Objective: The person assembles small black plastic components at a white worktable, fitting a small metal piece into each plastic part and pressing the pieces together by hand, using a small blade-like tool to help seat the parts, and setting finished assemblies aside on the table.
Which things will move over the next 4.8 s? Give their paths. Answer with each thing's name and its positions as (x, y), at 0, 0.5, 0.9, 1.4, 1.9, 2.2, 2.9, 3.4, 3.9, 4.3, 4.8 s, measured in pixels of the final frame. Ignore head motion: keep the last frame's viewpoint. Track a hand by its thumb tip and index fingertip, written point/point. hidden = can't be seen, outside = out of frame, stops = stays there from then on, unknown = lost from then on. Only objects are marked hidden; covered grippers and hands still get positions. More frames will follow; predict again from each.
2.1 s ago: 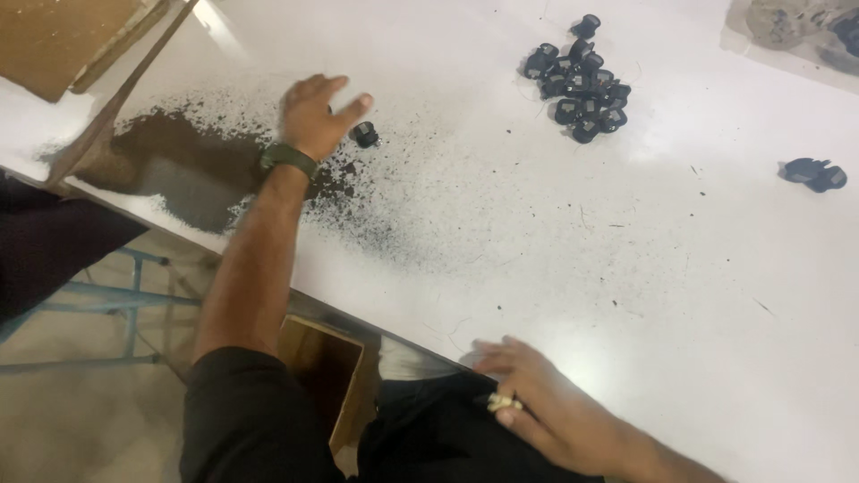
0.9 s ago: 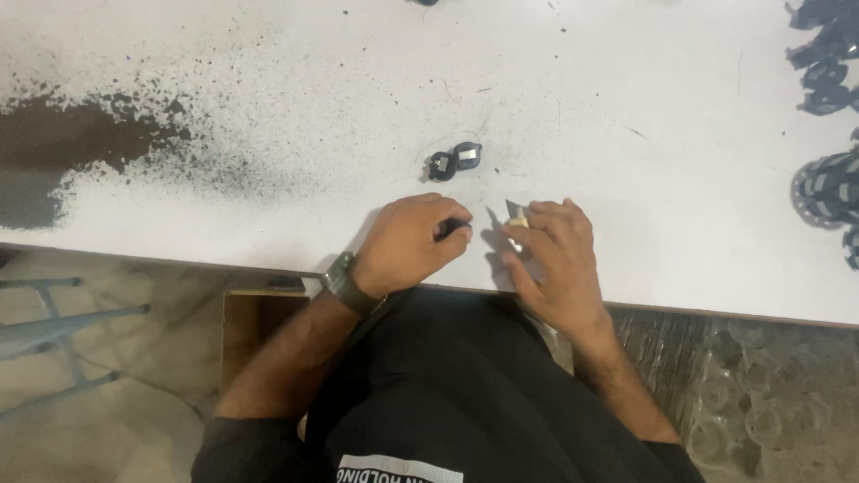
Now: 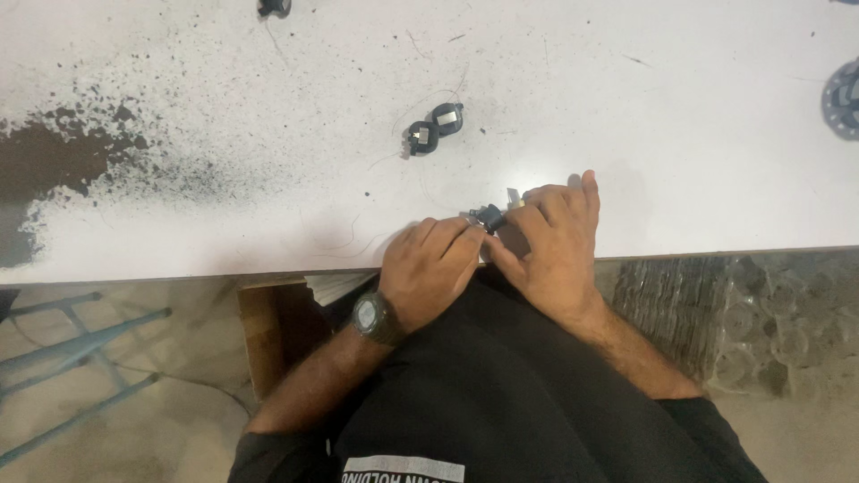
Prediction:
small blade tool with taped handle: (515, 201) (498, 249) (505, 258) (502, 262) (491, 250) (521, 216) (506, 209) (503, 212) (512, 242) (509, 268) (541, 214)
black plastic bobbin with metal insert: (487, 217) (485, 220) (481, 222) (482, 223) (479, 223) (480, 221) (480, 230) (481, 234) (485, 232) (487, 232) (524, 184)
left hand: (473, 247)/(476, 227) (466, 241)/(465, 229) (469, 240)/(465, 239) (466, 239)/(463, 233) (463, 245)/(463, 235) (462, 242)/(473, 190) (456, 241)/(451, 235) (468, 237)/(460, 230) (469, 247)/(454, 243) (471, 251)/(461, 245) (455, 191)/(439, 172)
right hand: (490, 241)/(508, 215) (497, 254)/(505, 241) (495, 253)/(500, 245) (496, 255)/(500, 253) (495, 251)/(495, 253) (505, 245)/(505, 228) (483, 252)/(495, 227) (482, 254)/(494, 228) (498, 255)/(504, 247) (498, 258)/(500, 254) (530, 210)/(534, 198)

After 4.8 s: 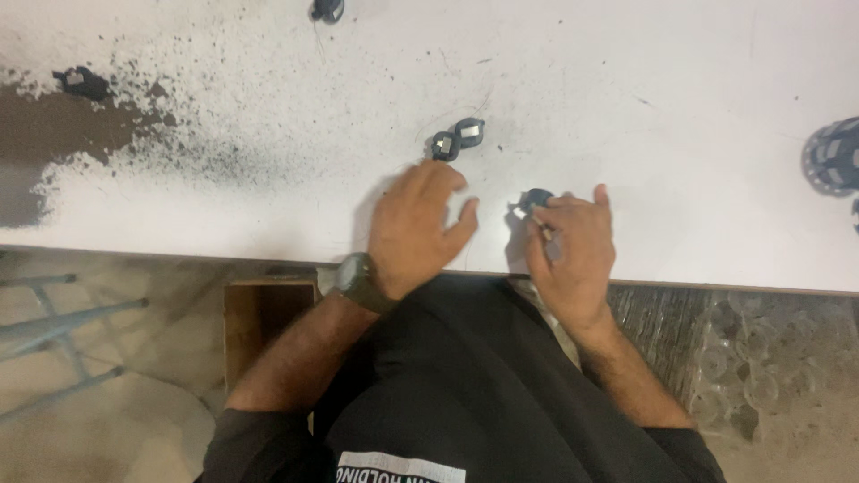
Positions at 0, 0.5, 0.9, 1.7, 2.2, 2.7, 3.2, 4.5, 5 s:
small blade tool with taped handle: (546, 233) (529, 204) (528, 222) (518, 285) (511, 285) (509, 284) (524, 259) (520, 227) (518, 225)
black plastic bobbin with metal insert: (533, 204) (628, 151) stops
black plastic bobbin with metal insert: (444, 146) (500, 225) (500, 238) (496, 241) (495, 242) (492, 241) (501, 235) (499, 244) (497, 245)
left hand: (470, 202)/(456, 183) (481, 242)/(497, 213) (480, 261)/(485, 243) (483, 263)/(483, 254) (485, 254)/(481, 248) (477, 258)/(479, 252) (465, 249)/(463, 233) (476, 244)/(476, 244) (477, 244)/(477, 239)
right hand: (536, 229)/(542, 217) (503, 257)/(515, 218) (496, 258)/(516, 233) (505, 275)/(510, 267) (500, 279)/(506, 271) (501, 272)/(504, 272) (516, 265)/(508, 257) (492, 264)/(508, 241) (495, 268)/(503, 238)

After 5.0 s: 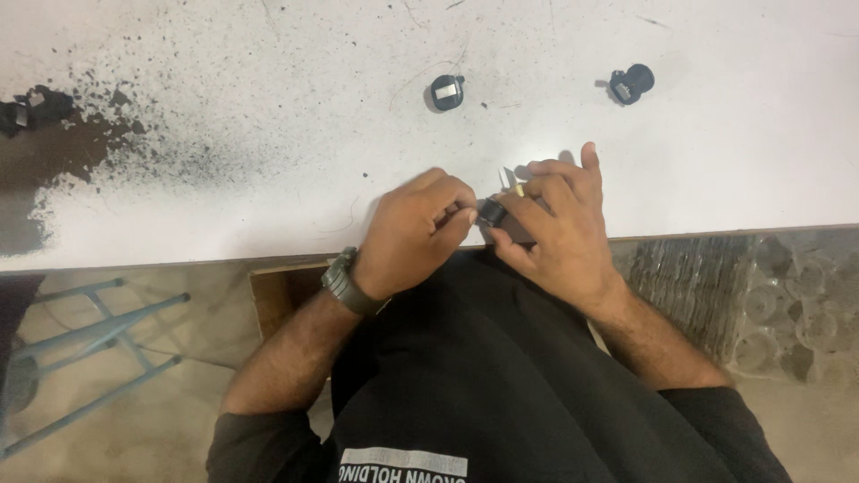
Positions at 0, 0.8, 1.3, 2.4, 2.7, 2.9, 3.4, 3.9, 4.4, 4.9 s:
small blade tool with taped handle: (515, 185) (533, 248) (539, 258) (543, 260) (548, 260) (557, 255) (558, 257) (562, 166) (490, 170) (510, 177)
black plastic bobbin with metal insert: (491, 212) (517, 212) (523, 213) (524, 216) (525, 216) (527, 216) (533, 208) (681, 89) stops
black plastic bobbin with metal insert: (447, 91) (447, 91) (447, 91) (447, 91) (447, 91) (447, 91) (447, 91) (456, 106) (470, 205) (485, 199)
left hand: (469, 213)/(469, 208) (495, 219)/(492, 215) (505, 223)/(502, 218) (506, 226)/(504, 220) (507, 225)/(506, 219) (508, 226)/(506, 222) (518, 221)/(516, 216) (463, 128)/(450, 98) (457, 219)/(477, 197) (466, 227)/(475, 206)
right hand: (496, 235)/(499, 202) (524, 243)/(533, 234) (525, 248)/(534, 242) (529, 250)/(538, 245) (533, 248)/(539, 241) (538, 249)/(547, 238) (544, 234)/(552, 226) (566, 193)/(552, 182) (485, 227)/(481, 187) (485, 219)/(505, 195)

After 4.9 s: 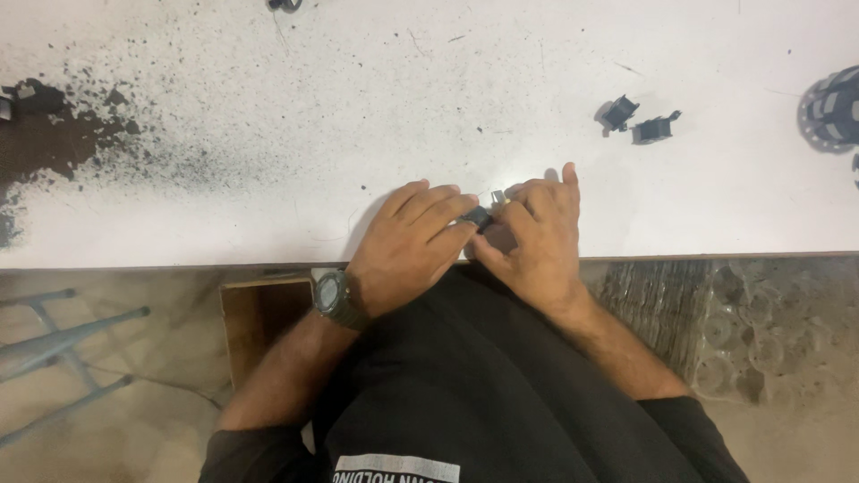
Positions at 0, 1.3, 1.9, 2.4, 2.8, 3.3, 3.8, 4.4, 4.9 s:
small blade tool with taped handle: (499, 200) (497, 259) (494, 270) (499, 267) (519, 205) (497, 198) (493, 200) (492, 201) (501, 264)
left hand: (457, 244)/(467, 225) (469, 244)/(464, 235) (456, 234)/(454, 226) (455, 234)/(457, 227) (447, 235)/(434, 209) (446, 234)/(443, 227) (449, 238)/(441, 236) (446, 227)/(438, 218) (460, 242)/(449, 238)
right hand: (475, 238)/(494, 216) (481, 248)/(488, 241) (482, 255)/(487, 253) (485, 246)/(485, 242) (501, 236)/(500, 213) (474, 239)/(483, 212) (473, 241)/(482, 213) (474, 243)/(482, 215) (490, 253)/(492, 246)

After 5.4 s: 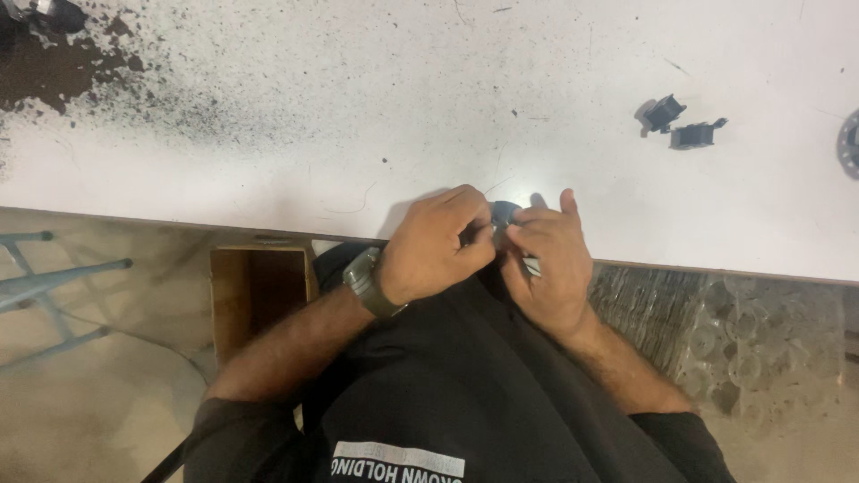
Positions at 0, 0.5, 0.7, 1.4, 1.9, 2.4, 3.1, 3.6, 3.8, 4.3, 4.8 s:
small blade tool with taped handle: (528, 262) (592, 180) (546, 189) (530, 185) (536, 192) (519, 252) (513, 257) (508, 259) (511, 258) (524, 228) (518, 188)
black plastic bobbin with metal insert: (503, 215) (665, 46) stops
black plastic bobbin with metal insert: hidden hidden (443, 83) (503, 208) (503, 213) (501, 214) (500, 217) (493, 213) (493, 211) (491, 208) (497, 211)
right hand: (515, 234)/(518, 226) (590, 199)/(584, 195) (551, 222)/(537, 207) (496, 229)/(516, 198) (500, 237)/(526, 208) (509, 247)/(517, 241) (501, 250)/(510, 242) (502, 248)/(507, 248) (505, 247)/(505, 245) (518, 239)/(515, 231) (495, 233)/(508, 205)

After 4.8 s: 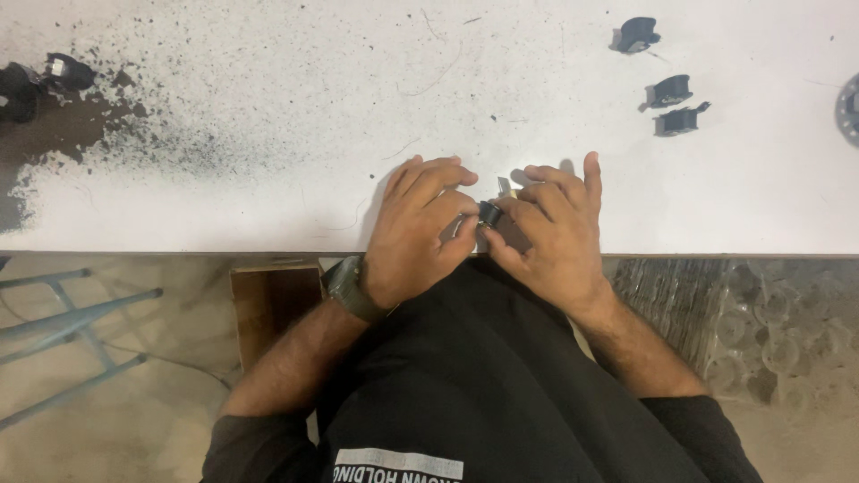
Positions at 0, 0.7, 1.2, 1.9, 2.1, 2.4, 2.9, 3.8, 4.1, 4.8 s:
small blade tool with taped handle: (507, 189) (508, 193) (518, 261) (605, 141) (592, 99) (514, 176) (387, 304) (533, 190) (483, 189) (506, 252)
black plastic bobbin with metal insert: (678, 122) (678, 122) (678, 122) (716, 79) (725, 69) hidden hidden hidden hidden hidden
black plastic bobbin with metal insert: hidden hidden hidden hidden hidden hidden hidden (452, 196) (473, 218) (485, 222)
left hand: (465, 222)/(466, 215) (462, 225)/(455, 218) (479, 237)/(467, 235) (422, 193)/(421, 195) (313, 199)/(310, 196) (149, 267)/(128, 264) unknown
right hand: (490, 235)/(499, 206) (493, 236)/(500, 208) (504, 249)/(509, 245) (598, 140)/(605, 128) (599, 96)/(601, 81) outside (393, 311)/(395, 300) (532, 216)/(532, 199) (470, 242)/(479, 202) (501, 254)/(512, 247)

